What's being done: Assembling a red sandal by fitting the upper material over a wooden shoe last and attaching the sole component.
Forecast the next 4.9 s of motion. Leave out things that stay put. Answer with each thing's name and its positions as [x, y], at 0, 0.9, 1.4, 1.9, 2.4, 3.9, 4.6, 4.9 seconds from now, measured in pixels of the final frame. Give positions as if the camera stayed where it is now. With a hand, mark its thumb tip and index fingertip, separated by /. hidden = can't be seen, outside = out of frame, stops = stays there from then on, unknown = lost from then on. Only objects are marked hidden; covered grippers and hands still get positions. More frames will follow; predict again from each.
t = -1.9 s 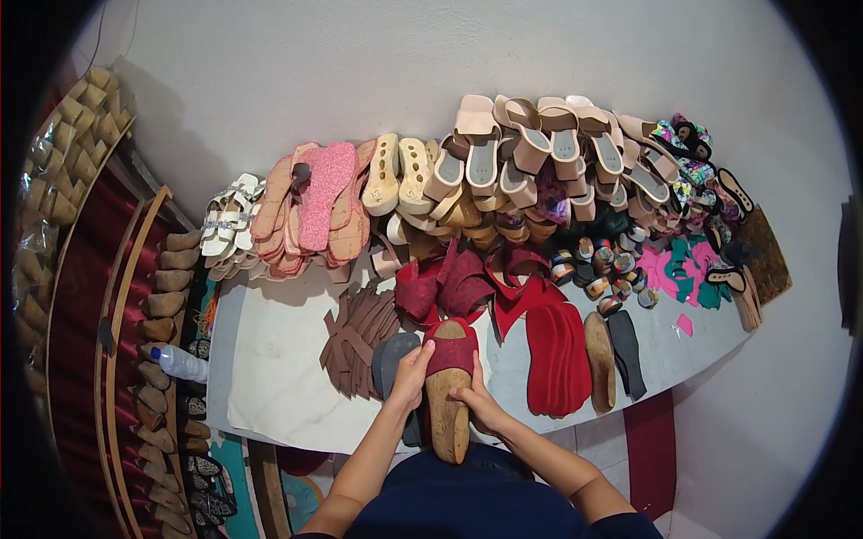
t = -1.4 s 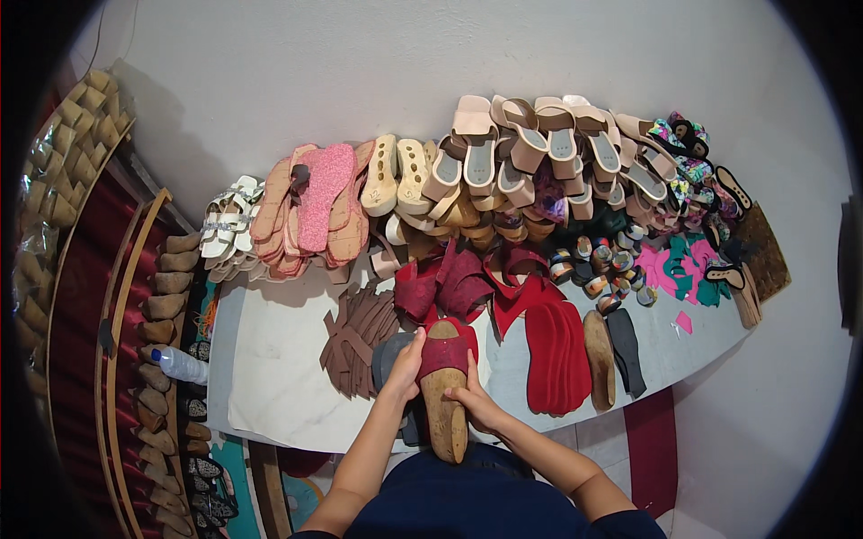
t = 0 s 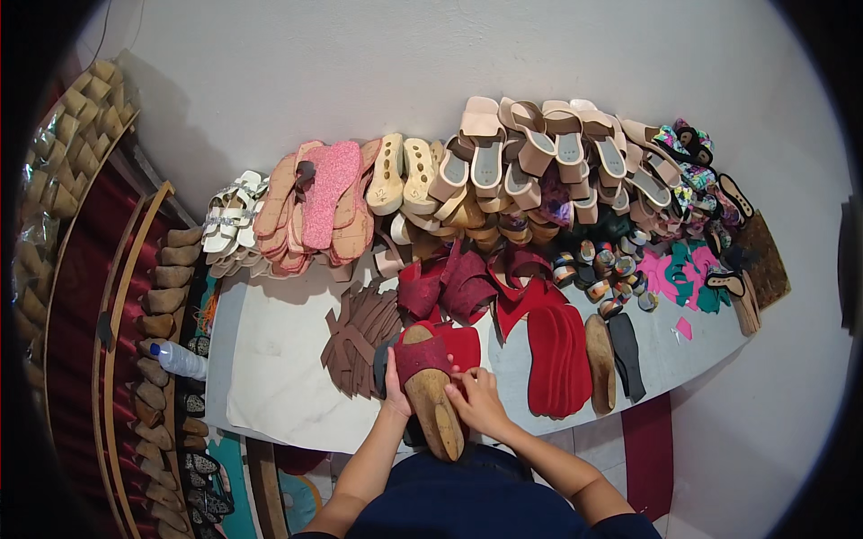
red sandal with maroon strap: [422, 360] [391, 348] [428, 371] [435, 368] [487, 352] [493, 352] [467, 360] [461, 362]
wooden shoe last: [430, 398] [471, 376] [504, 380] [506, 376] [500, 389] stops
left hand: [390, 346]/[437, 344] [336, 318]/[390, 306] [376, 328]/[438, 323] [391, 326]/[449, 324] [442, 311]/[474, 310] [496, 361]/[500, 349] [483, 364]/[483, 353] [477, 374]/[478, 362]
right hand: [446, 396]/[463, 367] [475, 410]/[494, 373] [493, 408]/[525, 381] [499, 399]/[527, 376] [494, 378]/[494, 361] [522, 354]/[526, 332] [488, 370]/[489, 335] [493, 359]/[490, 328]

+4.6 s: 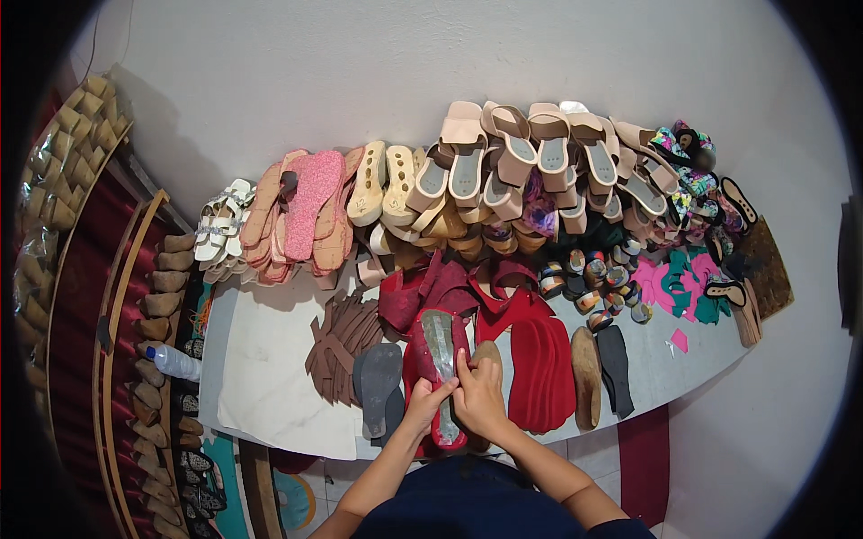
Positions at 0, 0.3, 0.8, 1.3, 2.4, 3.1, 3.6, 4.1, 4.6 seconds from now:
red sandal with maroon strap: [440, 375] [435, 376] [447, 384] [445, 381] [424, 381] [368, 379] [340, 385] [369, 377] [394, 364]
dark grey rubber sole: [378, 385] [378, 385] [378, 385] [378, 385] [378, 385] [378, 385] [372, 392] [396, 384] [386, 384]
left hand: [456, 380]/[458, 368] [450, 389]/[452, 377] [461, 410]/[464, 395] [452, 406]/[453, 395] [433, 406]/[434, 393] [343, 380]/[381, 384] [315, 384]/[357, 387] [343, 374]/[383, 377] [378, 371]/[425, 383]
right hand: [460, 385]/[462, 351] [466, 375]/[463, 344] [482, 307]/[472, 323] [483, 305]/[472, 323] [472, 306]/[452, 319] [430, 330]/[428, 326] [393, 378]/[395, 338] [442, 337]/[439, 327] [431, 338]/[433, 324]

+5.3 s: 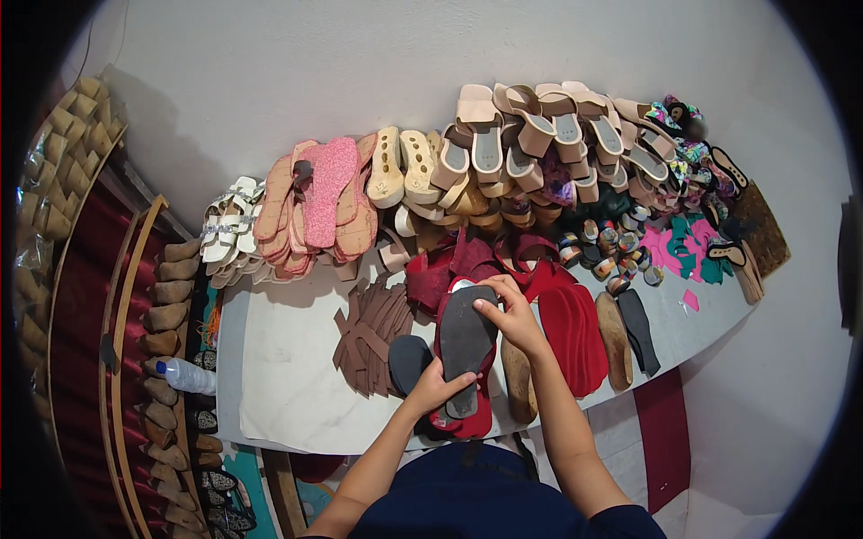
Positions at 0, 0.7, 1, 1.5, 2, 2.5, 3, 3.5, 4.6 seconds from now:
red sandal with maroon strap: [445, 353] [454, 347] [462, 346] [456, 352] [458, 355] [458, 357] [456, 357] [449, 357] [479, 346]
dark grey rubber sole: [465, 346] [473, 349] [485, 350] [488, 357] [491, 359] [496, 363] [491, 364] [488, 356] [584, 301]
left hand: [472, 375]/[471, 358] [473, 382]/[458, 373] [482, 387]/[459, 379] [481, 396]/[470, 373] [481, 399]/[468, 386] [479, 407]/[477, 369] [477, 403]/[477, 379] [475, 396]/[476, 373] [469, 364]/[479, 346]
right hand: [478, 305]/[479, 288] [492, 297]/[492, 273] [503, 290]/[493, 286] [497, 280]/[503, 296] [500, 272]/[496, 298] [508, 268]/[506, 285] [506, 266]/[508, 284] [504, 272]/[502, 277] [545, 261]/[534, 292]

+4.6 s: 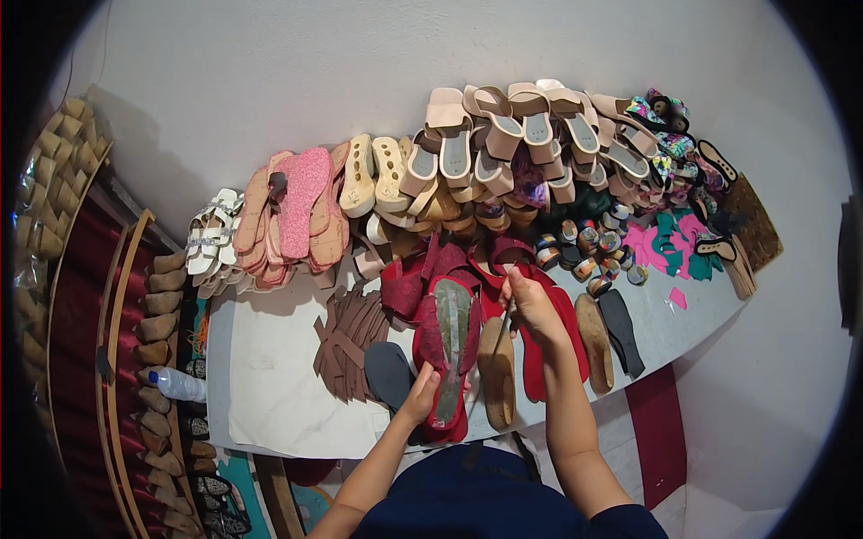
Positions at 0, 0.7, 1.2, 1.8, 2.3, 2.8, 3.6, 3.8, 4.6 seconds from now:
red sandal with maroon strap: [449, 353] [461, 344] [465, 348] [469, 349] [467, 348] [462, 351] [481, 341] [475, 342] [468, 346]
dark grey rubber sole: [503, 327] [487, 334] [491, 333] [492, 332] [490, 332] [484, 334] [503, 333] [498, 335] [493, 339]
left hand: [438, 372]/[451, 353] [475, 378]/[477, 341] [495, 379]/[485, 344] [504, 381]/[493, 340] [503, 379]/[492, 342] [498, 380]/[491, 347] [497, 382]/[482, 363] [499, 383]/[485, 359] [501, 383]/[491, 348]
right hand: [511, 268]/[502, 299] [492, 278]/[492, 270] [492, 272]/[494, 266] [490, 271]/[493, 264] [487, 269]/[489, 266] [483, 269]/[485, 267] [515, 264]/[502, 279] [508, 261]/[497, 273] [482, 268]/[486, 269]

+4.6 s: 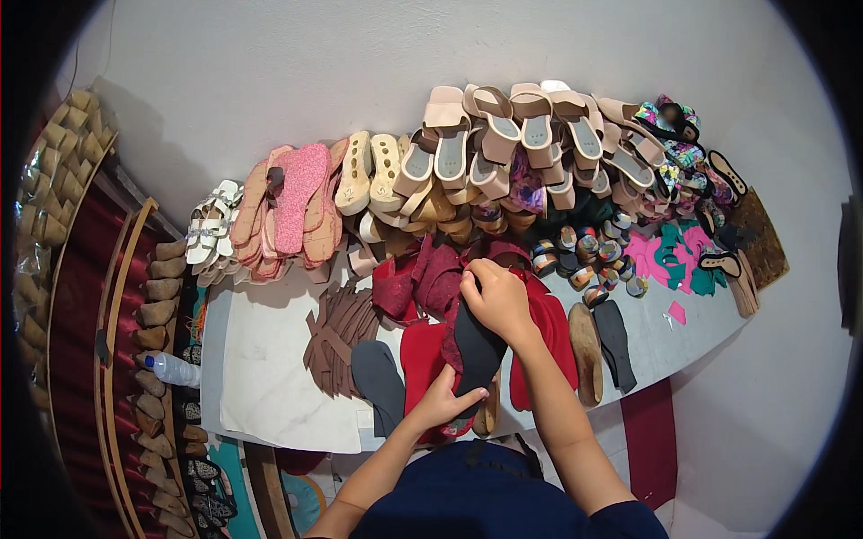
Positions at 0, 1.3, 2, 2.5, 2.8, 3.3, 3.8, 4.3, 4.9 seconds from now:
left hand: [483, 390]/[477, 355] [478, 391]/[473, 357] [475, 392]/[471, 360] [475, 394]/[472, 360] [476, 395]/[472, 362] [478, 388]/[472, 356] [478, 390]/[474, 358] [448, 331]/[444, 319] [445, 323]/[449, 320]
right hand: [469, 275]/[474, 275] [470, 251]/[472, 281] [488, 248]/[486, 281] [496, 242]/[487, 275] [490, 248]/[489, 279] [522, 258]/[492, 285] [500, 261]/[500, 295] [475, 268]/[477, 299] [465, 277]/[470, 304]

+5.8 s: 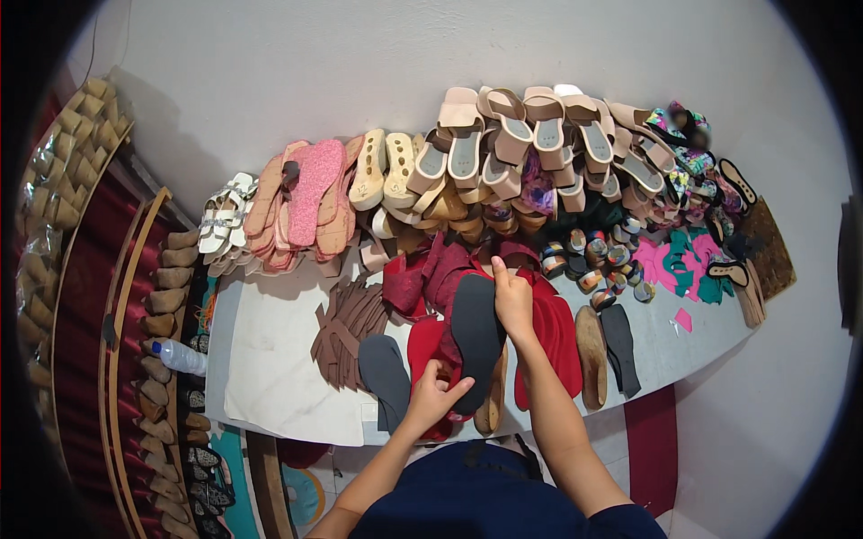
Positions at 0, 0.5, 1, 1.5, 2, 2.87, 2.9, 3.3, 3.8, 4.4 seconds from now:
red sandal with maroon strap: [450, 353] [443, 349] [456, 343] [463, 340] [456, 339] [464, 344] [463, 344] [465, 344] [460, 345] [444, 351]
left hand: [464, 383]/[449, 376] [469, 384]/[472, 371] [474, 388]/[473, 366] [475, 385]/[468, 372] [479, 375]/[478, 364] [486, 390]/[485, 364] [485, 389]/[484, 363] [488, 387]/[485, 358] [482, 390]/[485, 369] [458, 408]/[470, 376]
right hand: [498, 258]/[496, 290] [502, 255]/[488, 284] [487, 245]/[483, 273] [494, 242]/[489, 273] [468, 253]/[476, 272] [487, 252]/[490, 276] [486, 252]/[488, 275] [504, 235]/[487, 266] [482, 255]/[490, 281] [464, 265]/[478, 285]

